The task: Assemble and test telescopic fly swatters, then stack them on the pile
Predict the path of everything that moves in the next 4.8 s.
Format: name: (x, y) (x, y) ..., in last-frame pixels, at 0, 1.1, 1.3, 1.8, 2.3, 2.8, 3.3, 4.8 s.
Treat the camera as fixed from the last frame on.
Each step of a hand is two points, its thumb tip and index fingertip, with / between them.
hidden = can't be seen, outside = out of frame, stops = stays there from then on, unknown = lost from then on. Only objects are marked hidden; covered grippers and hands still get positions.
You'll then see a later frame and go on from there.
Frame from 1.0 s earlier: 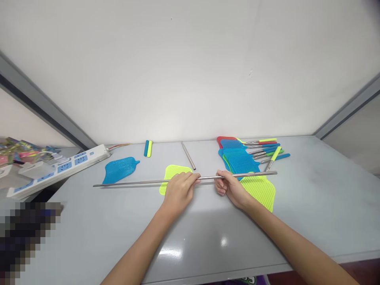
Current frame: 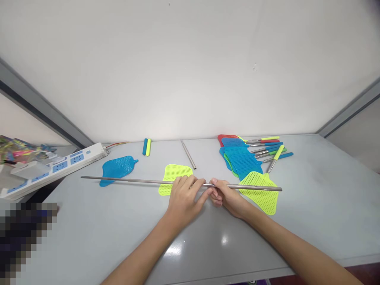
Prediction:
long telescopic metal rod: (182, 184) (185, 190) (185, 189) (182, 188) (188, 185) (168, 184) (163, 181) (165, 198)
left hand: (208, 189)/(205, 186) (205, 189)/(198, 196) (206, 188)/(198, 196) (206, 188)/(197, 193) (200, 186)/(192, 189) (194, 181)/(193, 184) (193, 180)/(193, 180) (213, 190)/(216, 204)
right hand: (212, 180)/(218, 196) (212, 183)/(218, 199) (212, 183)/(220, 199) (216, 181)/(226, 195) (221, 177)/(233, 191) (233, 164)/(239, 181) (231, 168)/(234, 182) (230, 175)/(231, 192)

